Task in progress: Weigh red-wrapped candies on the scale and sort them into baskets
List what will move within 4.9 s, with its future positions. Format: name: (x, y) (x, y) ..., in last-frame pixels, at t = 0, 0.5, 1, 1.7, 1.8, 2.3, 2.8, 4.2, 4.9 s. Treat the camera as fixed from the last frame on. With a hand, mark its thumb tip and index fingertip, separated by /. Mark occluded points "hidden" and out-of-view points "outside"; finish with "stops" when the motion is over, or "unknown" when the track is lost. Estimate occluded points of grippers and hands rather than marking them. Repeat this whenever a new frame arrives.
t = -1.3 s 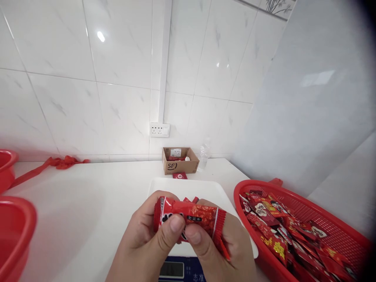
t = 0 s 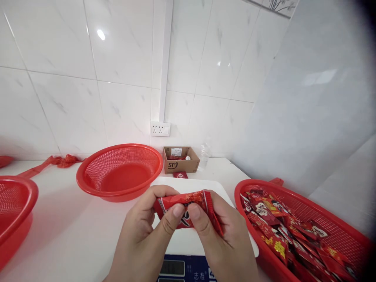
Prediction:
red candy packet with large black character: (184, 209) (178, 203) (179, 205) (182, 211) (185, 219) (184, 225) (179, 209) (188, 220) (191, 221)
small orange-red candy: (218, 225) (216, 221) (213, 223) (219, 224) (222, 225) (221, 226) (218, 228) (220, 243) (223, 234)
left hand: (183, 200)/(180, 198) (184, 200)/(181, 198) (184, 205)/(184, 200) (182, 203)/(182, 210) (186, 206)/(183, 214) (189, 210)/(194, 226) (195, 208)/(205, 199) (186, 205)/(203, 220) (193, 207)/(207, 218)
right hand: (188, 201)/(181, 211) (187, 203)/(180, 211) (184, 212)/(178, 213) (192, 202)/(188, 215) (198, 199)/(195, 221) (197, 201)/(194, 223) (193, 201)/(195, 225) (182, 217)/(173, 233) (195, 207)/(197, 233)

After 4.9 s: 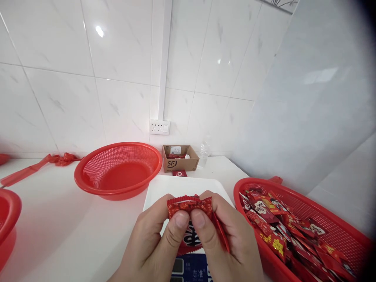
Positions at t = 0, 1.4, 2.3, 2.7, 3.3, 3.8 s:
red candy packet with large black character: (189, 221) (179, 204) (188, 216) (190, 221) stops
small orange-red candy: (223, 234) (215, 227) (218, 231) (222, 236) (221, 241) (221, 245)
left hand: (192, 207)/(206, 217) (185, 201)/(195, 193) (199, 220)/(190, 242) (188, 220)/(189, 204) (180, 210)/(185, 222) (187, 213)/(188, 231)
right hand: (193, 206)/(195, 233) (189, 202)/(186, 220) (190, 205)/(187, 219) (190, 210)/(187, 220) (192, 220)/(181, 225) (191, 213)/(185, 234)

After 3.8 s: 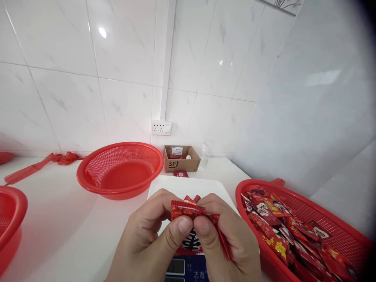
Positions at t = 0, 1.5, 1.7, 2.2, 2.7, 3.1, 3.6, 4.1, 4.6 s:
red candy packet with large black character: (192, 222) (189, 214) (191, 216) (189, 211) (191, 207) (189, 209) (197, 206) (195, 207) (201, 210)
small orange-red candy: (225, 244) (224, 239) (227, 246) (219, 237) (218, 243) (212, 245) (221, 240) hidden hidden
left hand: (191, 213)/(192, 231) (192, 211)/(204, 207) (195, 214)/(212, 207) (189, 205)/(205, 200) (183, 204)/(206, 214) (186, 207)/(198, 222) (186, 206)/(205, 216) (182, 198)/(180, 238) (186, 201)/(191, 244)
right hand: (195, 212)/(189, 233) (192, 211)/(188, 230) (196, 216)/(181, 221) (193, 219)/(180, 218) (186, 216)/(168, 206) (178, 222)/(163, 203) (190, 212)/(171, 212) (172, 231)/(177, 233) (183, 222)/(177, 200)

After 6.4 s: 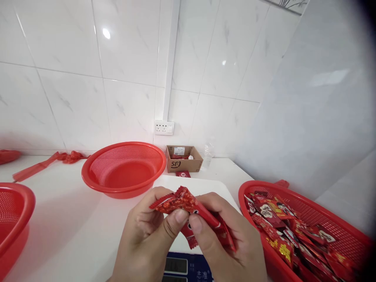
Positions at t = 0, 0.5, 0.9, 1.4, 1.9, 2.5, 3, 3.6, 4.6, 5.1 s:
red candy packet with large black character: (185, 211) (188, 215) (182, 207) (195, 212) (191, 216) (192, 216) (191, 219) (201, 208) (202, 217) (202, 208)
small orange-red candy: (227, 234) (240, 227) (221, 230) (238, 226) (236, 235) (239, 231) (239, 238) (237, 239) hidden hidden
left hand: (187, 205)/(186, 210) (187, 199)/(183, 200) (175, 189)/(178, 191) (203, 207)/(197, 220) (201, 212)/(187, 237) (196, 204)/(182, 228) (194, 211)/(179, 231) (184, 196)/(186, 207) (193, 206)/(188, 235) (205, 217)/(206, 236)
right hand: (188, 212)/(183, 214) (207, 200)/(202, 200) (193, 215)/(182, 210) (209, 197)/(198, 216) (201, 204)/(203, 230) (206, 200)/(201, 224) (204, 204)/(205, 230) (205, 216)/(192, 206) (204, 213)/(181, 215) (200, 227)/(183, 220)

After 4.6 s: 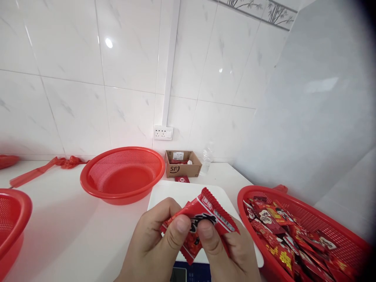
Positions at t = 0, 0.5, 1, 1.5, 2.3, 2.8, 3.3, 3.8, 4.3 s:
red candy packet with large black character: (199, 222) (198, 213) (196, 212) (206, 223) (186, 218) (184, 220) (182, 221) (174, 216) hidden
small orange-red candy: hidden hidden hidden hidden (311, 225) (262, 210) (234, 234) hidden hidden
small orange-red candy: hidden hidden hidden hidden (206, 231) (205, 234) (204, 237) (203, 240) (203, 235)
left hand: (190, 211)/(185, 241) (201, 222)/(202, 241) (188, 204)/(193, 223) (212, 225)/(208, 235) (185, 208)/(186, 205) (200, 232)/(206, 216) (244, 249)/(224, 212) (217, 260)/(217, 234) (218, 241)/(201, 204)
right hand: (200, 218)/(179, 220) (196, 231)/(181, 225) (198, 209)/(181, 227) (210, 202)/(204, 220) (337, 205)/(338, 207) (254, 197)/(257, 187) (237, 217)/(234, 195) (228, 234)/(219, 214) (216, 242)/(209, 222)

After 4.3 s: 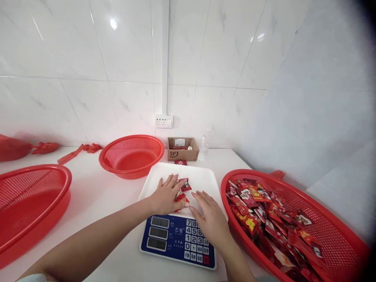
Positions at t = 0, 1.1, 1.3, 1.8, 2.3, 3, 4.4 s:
red candy packet with large black character: hidden hidden hidden hidden (165, 177) (172, 191) (183, 187)
small orange-red candy: (182, 201) (173, 195) (174, 200) (175, 205) hidden hidden hidden
dark red candy packet: (186, 186) (189, 191) (189, 191) (188, 194) (187, 200) hidden hidden
red, white and yellow candy packet: hidden (185, 183) (181, 183) (181, 188) (182, 185) (188, 194) (189, 197)
left hand: (191, 205)/(186, 180) (175, 205)/(186, 189) (182, 198)/(182, 176) (186, 207)/(190, 187) (188, 199)/(185, 178) (171, 203)/(178, 177) (185, 206)/(184, 181)
right hand: (192, 206)/(191, 194) (194, 206)/(192, 196) (193, 206)/(192, 194) (199, 207)/(186, 195) (193, 201)/(188, 196) (195, 205)/(190, 199) (190, 196)/(187, 193)

